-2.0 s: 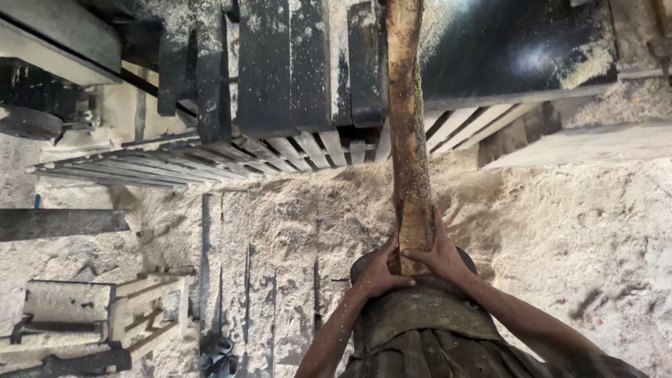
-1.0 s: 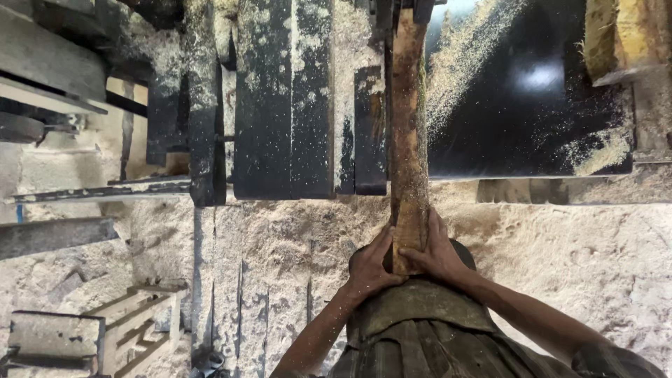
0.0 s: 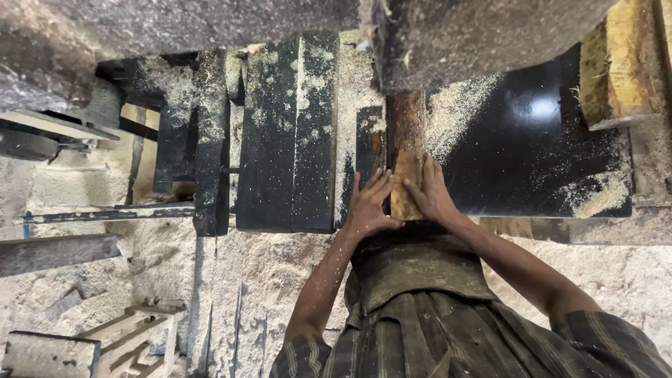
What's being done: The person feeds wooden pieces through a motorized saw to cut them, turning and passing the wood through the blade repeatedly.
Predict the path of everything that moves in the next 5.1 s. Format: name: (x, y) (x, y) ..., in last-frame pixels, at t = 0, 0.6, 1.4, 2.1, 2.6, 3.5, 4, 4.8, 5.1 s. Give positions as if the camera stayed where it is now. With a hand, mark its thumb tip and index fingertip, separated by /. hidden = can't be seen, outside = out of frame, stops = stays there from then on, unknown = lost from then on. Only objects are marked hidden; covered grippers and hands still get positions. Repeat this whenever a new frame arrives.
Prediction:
brown bark-edged wood slab: (406, 152) (420, 120) (479, 131) (537, 143) (537, 143) (537, 143) (537, 143) (537, 143) (538, 114)
yellow curved wood slab: (620, 65) (620, 65) (539, 145) (396, 244) (393, 205) (403, 169) (413, 193) (448, 91) (454, 110)
left hand: (403, 229)/(391, 177) (400, 174)/(390, 146) (411, 250)/(389, 208) (403, 347)/(377, 292) (405, 328)/(382, 271) (410, 258)/(382, 207) (414, 240)/(387, 184) (411, 153)/(390, 108) (392, 190)/(373, 157)
right hand: (405, 181)/(430, 152) (414, 132)/(430, 104) (490, 173)/(544, 159) (390, 332)/(424, 284) (391, 307)/(424, 260) (396, 239)/(426, 193) (400, 214)/(431, 170) (399, 118)/(427, 82) (474, 124)/(520, 83)

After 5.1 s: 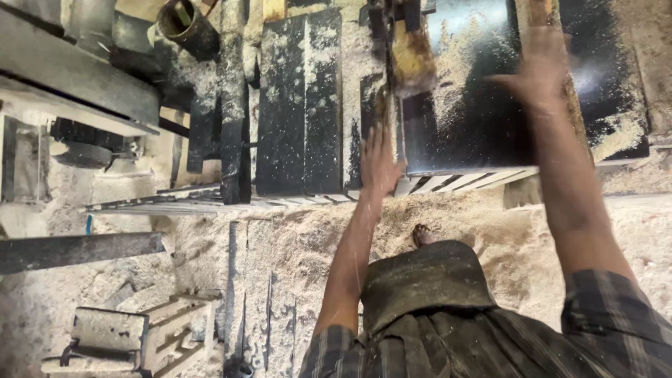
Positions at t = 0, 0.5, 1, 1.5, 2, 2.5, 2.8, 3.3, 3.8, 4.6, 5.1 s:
brown bark-edged wood slab: (551, 63) (445, 151) (385, 184) (384, 143) (395, 91) (412, 116) (405, 56) outside stops
yellow curved wood slab: (413, 55) (413, 55) (413, 55) (413, 55) (413, 55) (413, 55) (413, 55) outside (446, 101) (371, 134) (397, 99)
left hand: (405, 160)/(384, 128) (444, 269)/(434, 225) (402, 342)/(386, 284) (404, 301)/(388, 255) (418, 237)/(398, 195) (423, 198)/(404, 146) (423, 158)/(400, 117) (401, 132)/(388, 103) (437, 246)/(413, 198) (405, 278)/(381, 228) (417, 240)/(393, 185)
right hand: (488, 85)/(537, 35) (431, 207)/(467, 173) (379, 267)/(417, 223) (382, 239)/(421, 192) (424, 219)/(435, 160) (438, 178)/(439, 113) (428, 138)/(428, 71) (514, 66)/outside (417, 203)/(452, 170) (392, 255)/(420, 201) (409, 213)/(434, 164)

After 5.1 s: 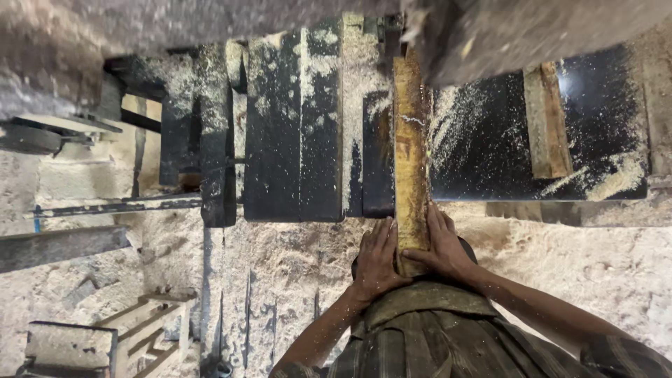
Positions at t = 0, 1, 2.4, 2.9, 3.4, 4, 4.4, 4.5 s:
brown bark-edged wood slab: (546, 118) (546, 118) (391, 226) (394, 171) (404, 104) (402, 106) (403, 113) (402, 114)
yellow curved wood slab: (412, 163) (422, 116) hidden hidden (544, 47) stops
left hand: (413, 281)/(392, 225) (415, 196)/(394, 135) (415, 336)/(404, 302) (409, 303)/(398, 270) (423, 229)/(392, 181) (422, 208)/(392, 164) (397, 219)/(394, 201) (395, 216)/(395, 198)
right hand: (407, 254)/(432, 203) (403, 153)/(433, 109) (383, 290)/(408, 237) (379, 252)/(410, 200) (389, 172)/(417, 141) (401, 150)/(411, 130) (406, 220)/(411, 194) (406, 219)/(410, 194)

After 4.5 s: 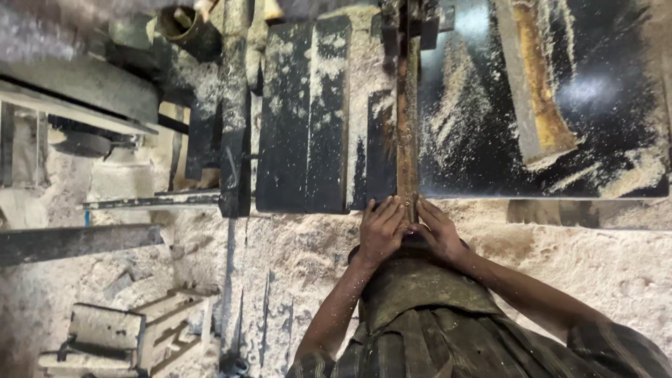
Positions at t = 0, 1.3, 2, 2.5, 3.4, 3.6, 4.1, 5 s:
brown bark-edged wood slab: (407, 124) outside outside outside hidden hidden hidden hidden
yellow curved wood slab: (533, 82) (533, 82) (533, 82) (533, 82) (533, 82) (533, 82) (540, 94) (400, 192)
left hand: (401, 223)/(402, 206) (400, 154)/(395, 133) (401, 160)/(395, 139) (401, 158)/(396, 139) (401, 156)/(397, 138) (402, 156)/(398, 136) (403, 165)/(398, 144) (419, 308)/(416, 274)
right hand: (413, 227)/(418, 202) outside/(394, 366) (382, 361)/(387, 350) (375, 365)/(379, 350) (382, 364)/(380, 345) (381, 369)/(380, 349) (510, 109)/(546, 71) (380, 244)/(426, 202)

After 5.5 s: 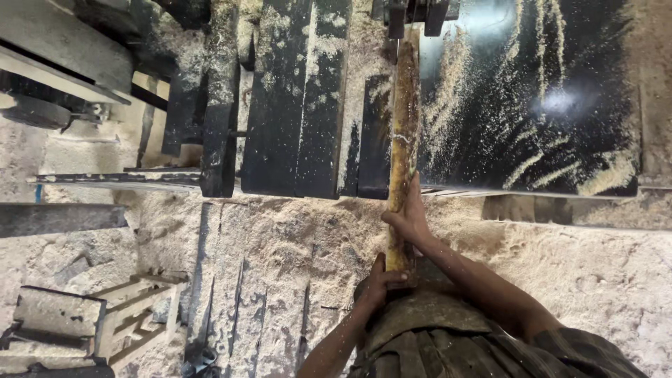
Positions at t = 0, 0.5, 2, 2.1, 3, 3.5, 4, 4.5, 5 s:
yellow curved wood slab: (403, 158) (416, 129) (435, 109) (433, 112) hidden hidden hidden hidden hidden
pale knotty wood piece: hidden hidden hidden hidden (667, 114) (458, 188) (416, 227) (406, 190) (405, 172)
left hand: (402, 275)/(399, 254) (411, 227)/(407, 210) (404, 184)/(399, 177) (404, 176)/(396, 167) (408, 166)/(388, 149) (448, 263)/(450, 247) (413, 337)/(416, 310) (402, 306)/(403, 282) (403, 303)/(390, 266)
right hand: (386, 216)/(421, 173) (396, 165)/(433, 126) (400, 172)/(426, 142) (398, 164)/(430, 131) (619, 169)/outside (467, 275)/(492, 240) (399, 318)/(434, 272) (389, 286)/(426, 242) (387, 277)/(423, 231)

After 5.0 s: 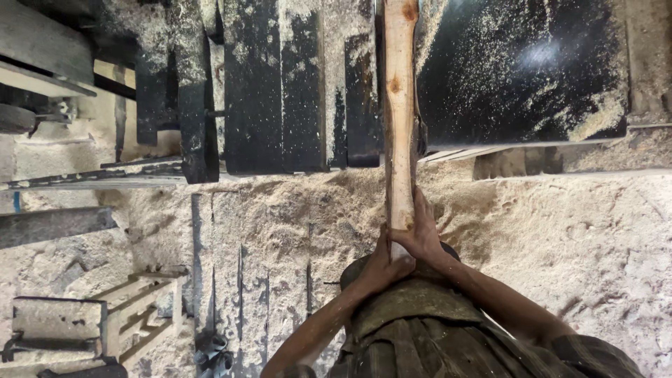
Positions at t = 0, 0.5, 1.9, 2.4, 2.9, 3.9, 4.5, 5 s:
pale knotty wood piece: (400, 128) (407, 105) (398, 38) (561, 49) stops
long pale yellow wood piece: hidden hidden outside outside (584, 16) (400, 193) (389, 158) (390, 123)
left hand: (406, 258)/(391, 224) (404, 245)/(393, 204) (413, 121)/(398, 84) (406, 103)/(375, 73) (418, 127)/(394, 91) (406, 329)/(390, 276) (398, 302)/(382, 251) (396, 279)/(385, 233)
right hand: (388, 235)/(422, 187) (394, 195)/(429, 146) (399, 63)/(429, 10) (552, 44)/(661, 4) (525, 90)/(575, 46) (399, 321)/(428, 265) (388, 295)/(420, 238) (386, 272)/(421, 218)

